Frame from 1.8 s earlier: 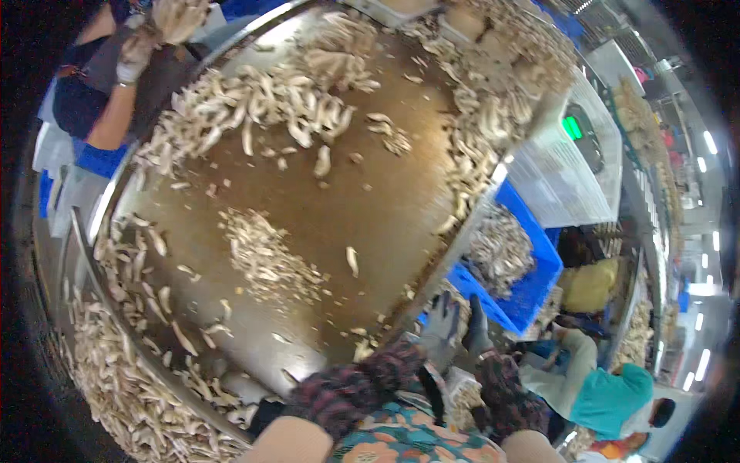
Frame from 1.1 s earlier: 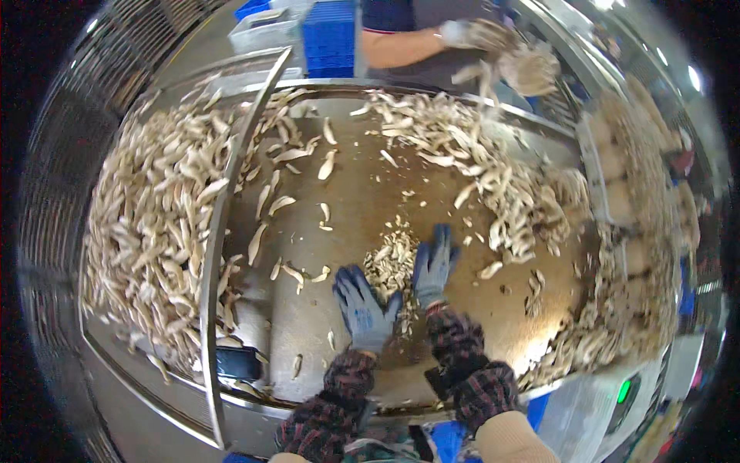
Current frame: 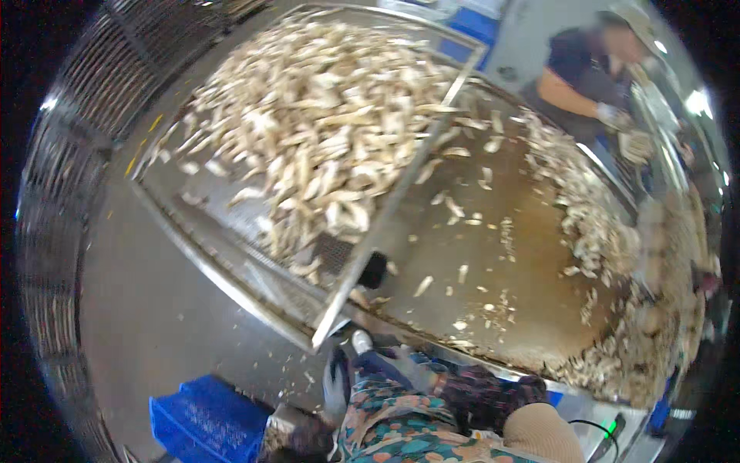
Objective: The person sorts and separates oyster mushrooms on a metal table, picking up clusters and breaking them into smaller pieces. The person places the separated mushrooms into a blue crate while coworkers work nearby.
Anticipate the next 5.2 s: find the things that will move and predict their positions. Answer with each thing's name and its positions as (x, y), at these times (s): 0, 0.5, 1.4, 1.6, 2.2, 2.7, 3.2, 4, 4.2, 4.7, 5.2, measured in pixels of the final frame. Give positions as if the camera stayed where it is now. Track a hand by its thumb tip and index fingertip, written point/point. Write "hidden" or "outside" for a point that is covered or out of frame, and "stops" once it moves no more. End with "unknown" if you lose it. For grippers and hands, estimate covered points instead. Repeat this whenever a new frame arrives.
large fan-shaped mushroom cluster: (620, 243) (620, 243) (620, 243) (620, 243) (620, 243) (620, 243) (567, 265) (537, 287) stops
mushroom cluster with tan caps: hidden hidden hidden hidden (613, 250) (588, 242) (561, 234) (523, 233) stops
small cream-stemmed mushroom cluster: (576, 341) (576, 341) (576, 341) (576, 341) (576, 341) (576, 341) (576, 341) (576, 341) (576, 341) (576, 341) (524, 278)
left hand: (344, 362)/(349, 352) (450, 275)/(448, 251) (422, 335)/(408, 312) (346, 352)/(338, 337) (416, 312)/(414, 298) (608, 213)/(605, 199) (570, 242)/(567, 216) (497, 238)/(512, 205) (554, 295)/(575, 270) (565, 312)/(584, 291) (553, 305)/(572, 282)
right hand: (369, 353)/(360, 357) (470, 263)/(465, 255) (402, 330)/(396, 327) (354, 319)/(348, 317) (540, 315)/(531, 310) (619, 292)/(618, 288) (569, 233)/(569, 228) (578, 325)/(576, 325) (613, 398)/(608, 394) (624, 328)/(624, 325) (607, 305)/(601, 289)

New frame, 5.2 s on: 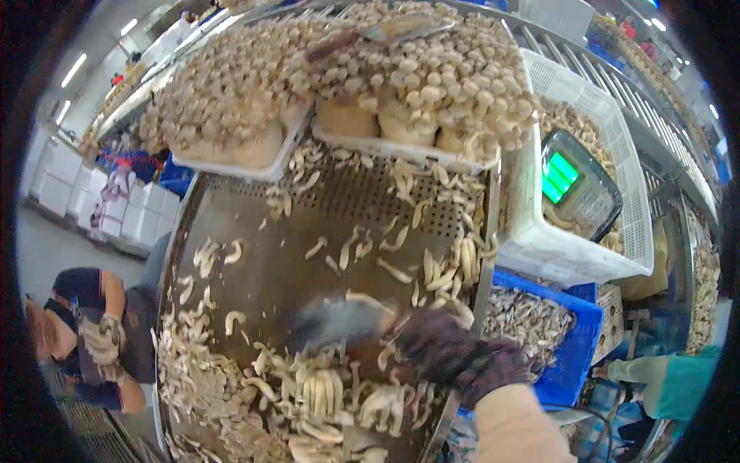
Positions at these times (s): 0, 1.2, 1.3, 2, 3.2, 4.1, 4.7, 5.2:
small cream-stemmed mushroom cluster: (320, 390) (243, 438) stops
left hand: (340, 395)/(302, 377) outside outside outside outside outside outside outside
right hand: (314, 354)/(298, 339) outside outside outside outside outside outside/(292, 455) outside

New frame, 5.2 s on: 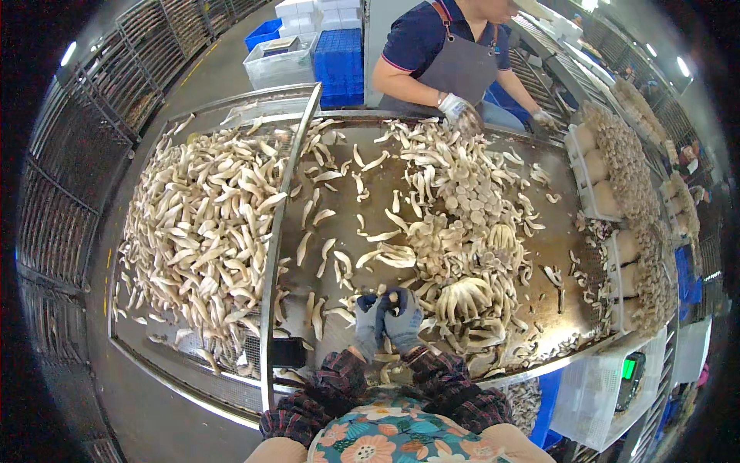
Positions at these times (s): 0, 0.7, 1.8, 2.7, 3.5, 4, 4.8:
mushroom cluster with tan caps: (442, 247) (442, 247) (442, 247) (442, 247) (448, 242) (410, 256) (417, 256)
left hand: (383, 297)/(381, 299) (362, 301)/(358, 291) (415, 329)/(397, 302) (369, 311)/(371, 312) (433, 261)/(429, 228) (402, 286)/(401, 271) (385, 300)/(394, 300)
right hand: (386, 306)/(392, 293) (395, 268)/(396, 244) (424, 328)/(427, 323) (400, 309)/(405, 303) (466, 228)/(472, 231) (438, 238)/(449, 223) (417, 327)/(426, 316)

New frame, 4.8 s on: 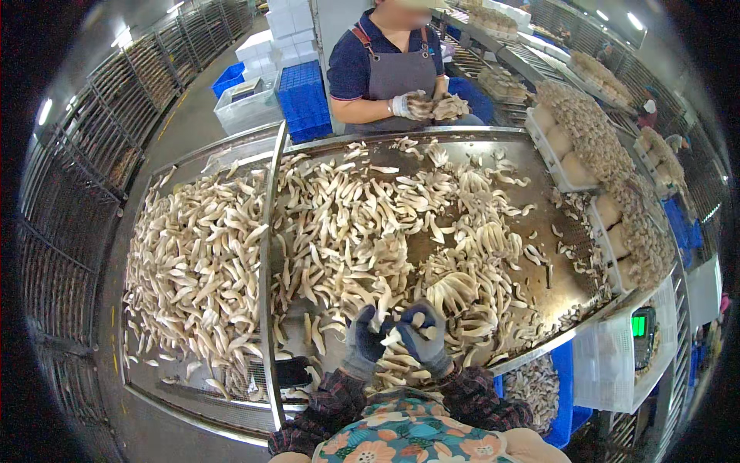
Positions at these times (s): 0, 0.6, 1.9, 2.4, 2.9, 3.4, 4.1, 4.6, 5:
mushroom cluster with tan caps: (390, 260) (390, 260) (390, 260) (390, 260) (380, 253) (389, 270) (384, 293) (374, 299) (365, 300)
left hand: (367, 308)/(377, 306) (385, 327)/(378, 309) (369, 327)/(359, 305) (363, 321)/(370, 324) (356, 306)/(333, 295) (376, 287)/(387, 274) (356, 302)/(382, 288) (349, 303)/(382, 302) (334, 303)/(357, 292)
right hand: (398, 325)/(405, 312) (386, 305)/(392, 297) (375, 322)/(383, 312) (379, 314)/(380, 310) (379, 274)/(399, 235) (395, 259)/(390, 237) (417, 336)/(429, 322) (424, 322)/(428, 311) (399, 278)/(409, 264)

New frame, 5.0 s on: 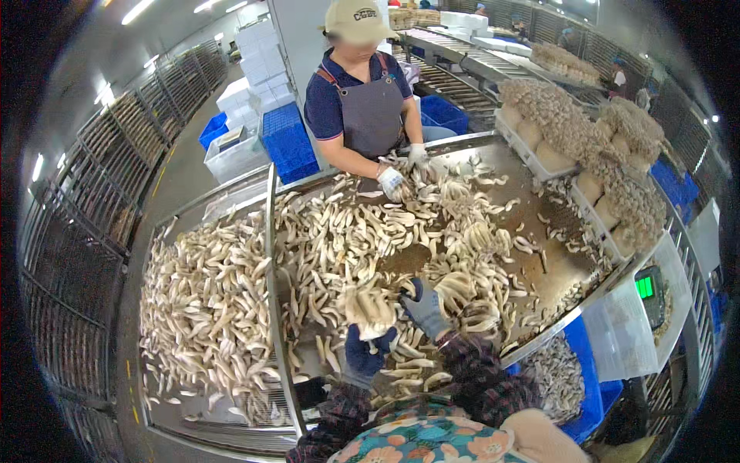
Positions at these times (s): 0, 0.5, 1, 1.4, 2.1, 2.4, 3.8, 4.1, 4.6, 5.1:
mushroom cluster with tan caps: (371, 309) (363, 328) (374, 321) (372, 323) (368, 318) (384, 322) (369, 326) (371, 323) (398, 326) (397, 322)
left hand: (344, 317)/(364, 306) (344, 342)/(359, 333) (377, 342)/(384, 335) (367, 337)/(380, 328) (347, 315)/(361, 305) (355, 320)/(381, 307) (382, 339)/(384, 329) (371, 331)/(368, 325) (389, 338)/(387, 336) (402, 343)/(391, 330)
right hand: (400, 288)/(408, 274) (486, 345)/(499, 319) (396, 336)/(405, 318) (388, 346)/(388, 325) (475, 364)/(479, 348) (415, 353)/(412, 329) (412, 294)/(415, 283) (381, 351)/(387, 317) (418, 363)/(416, 344) (407, 338)/(414, 327)

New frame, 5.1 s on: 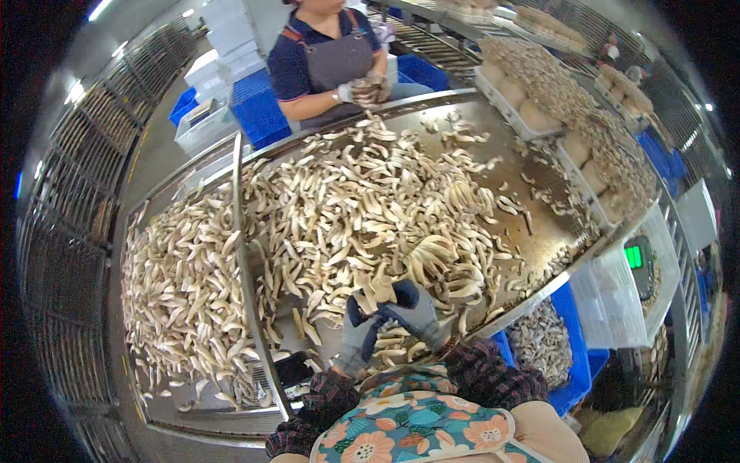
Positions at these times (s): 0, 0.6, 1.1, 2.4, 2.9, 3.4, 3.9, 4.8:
left hand: (381, 313)/(368, 298) (353, 313)/(339, 299) (365, 316)/(366, 304) (353, 262)/(347, 260) (411, 286)/(406, 261) (368, 227)/(357, 203) (365, 266)/(345, 233) (367, 219)/(356, 201)
right hand: (385, 308)/(392, 294) (352, 306)/(351, 298) (364, 313)/(365, 307) (397, 221)/(403, 208) (551, 326)/(568, 317) (471, 296)/(473, 287) (415, 285)/(417, 251) (407, 199)/(414, 183)

